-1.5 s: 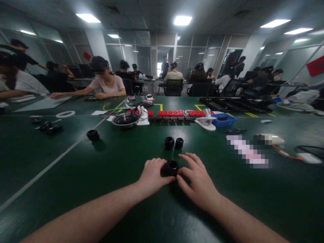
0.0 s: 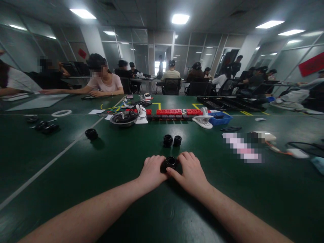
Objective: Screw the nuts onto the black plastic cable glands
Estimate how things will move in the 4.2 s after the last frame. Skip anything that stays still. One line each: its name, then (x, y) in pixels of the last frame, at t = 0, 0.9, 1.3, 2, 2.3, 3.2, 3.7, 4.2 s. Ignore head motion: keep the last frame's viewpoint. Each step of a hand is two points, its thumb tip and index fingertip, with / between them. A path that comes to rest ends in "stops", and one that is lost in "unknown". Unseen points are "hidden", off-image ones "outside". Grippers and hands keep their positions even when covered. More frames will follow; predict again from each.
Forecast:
right hand: (169, 168)/(177, 165) (172, 167)/(172, 158) (169, 169)/(172, 160) (172, 169)/(171, 161) (169, 170)/(169, 162) (166, 175)/(167, 171) (168, 176)/(168, 175) (173, 171)/(174, 173)

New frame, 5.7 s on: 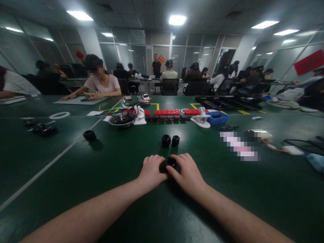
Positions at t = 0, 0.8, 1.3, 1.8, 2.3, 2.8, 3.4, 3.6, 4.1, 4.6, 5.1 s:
right hand: (169, 166)/(171, 158) (169, 168)/(169, 159) (171, 171)/(169, 159) (172, 171)/(169, 160) (166, 174)/(165, 160) (164, 177)/(163, 164) (164, 173)/(165, 162) (162, 177)/(164, 167) (167, 177)/(167, 175) (173, 170)/(173, 172) (173, 167)/(176, 167)

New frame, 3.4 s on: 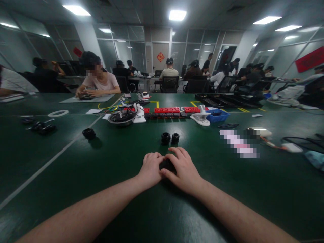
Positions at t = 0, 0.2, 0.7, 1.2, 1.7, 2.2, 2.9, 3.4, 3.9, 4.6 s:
right hand: (163, 170)/(165, 159) (162, 174)/(163, 164) (167, 174)/(167, 173) (173, 167)/(173, 169) (173, 164)/(176, 165) (172, 164)/(173, 161) (168, 167)/(170, 158) (170, 166)/(168, 158) (164, 171)/(165, 163) (164, 176)/(164, 172)

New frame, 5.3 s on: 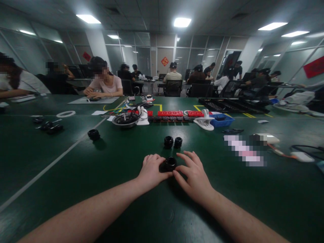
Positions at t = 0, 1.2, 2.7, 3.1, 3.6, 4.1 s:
left hand: (172, 173)/(166, 164) (171, 175)/(170, 167) (169, 175)/(169, 169) (172, 175)/(169, 172) (169, 174)/(168, 166) (172, 173)/(167, 166)
right hand: (176, 171)/(175, 173) (171, 169)/(175, 163) (166, 175)/(168, 164) (164, 179)/(167, 173) (171, 177)/(171, 178) (173, 172)/(179, 174)

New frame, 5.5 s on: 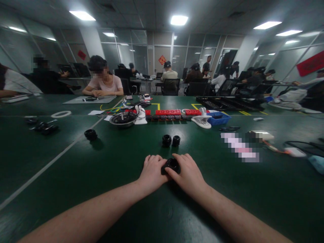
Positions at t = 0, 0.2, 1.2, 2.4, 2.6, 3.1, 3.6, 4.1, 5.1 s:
black plastic gland cap nut: (173, 165) (173, 165) (171, 170) (170, 162) (169, 162) (173, 165) (173, 165) (185, 152) (185, 164)
left hand: (170, 173)/(169, 167) (170, 173)/(168, 167) (164, 172)/(167, 171) (170, 171)/(165, 164) (171, 171)/(166, 164) (169, 174)/(168, 166) (171, 174)/(168, 167) (176, 177)/(171, 166) (174, 175)/(170, 163)
right hand: (168, 168)/(172, 158) (168, 168)/(171, 162) (167, 177)/(165, 172) (174, 167)/(174, 169) (174, 166)/(176, 164) (166, 173)/(173, 161) (168, 169)/(171, 159) (181, 159)/(186, 147) (183, 172)/(181, 161)

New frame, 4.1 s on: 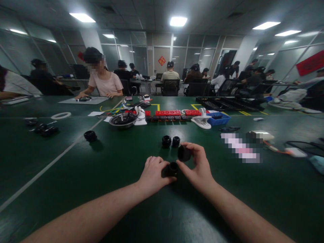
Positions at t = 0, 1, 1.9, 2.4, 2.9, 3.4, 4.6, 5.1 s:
black plastic cable gland body: (170, 170) (174, 169) (132, 147) (108, 138) (102, 137) (106, 137) (101, 137) (102, 138)
black plastic gland cap nut: (184, 153) (185, 165) (186, 168) stops
left hand: (176, 179)/(170, 167) (174, 177)/(170, 164) (137, 149)/(130, 148) (115, 139)/(106, 140) (110, 138)/(99, 141) (114, 138)/(104, 142) (108, 134)/(105, 140) (140, 150)/(135, 143)
right hand: (181, 161)/(186, 148) (183, 173)/(181, 162) (183, 175)/(182, 164) (184, 175)/(182, 164) (183, 176)/(182, 164) (183, 176)/(182, 164) (183, 176)/(182, 165) (183, 178)/(182, 156)

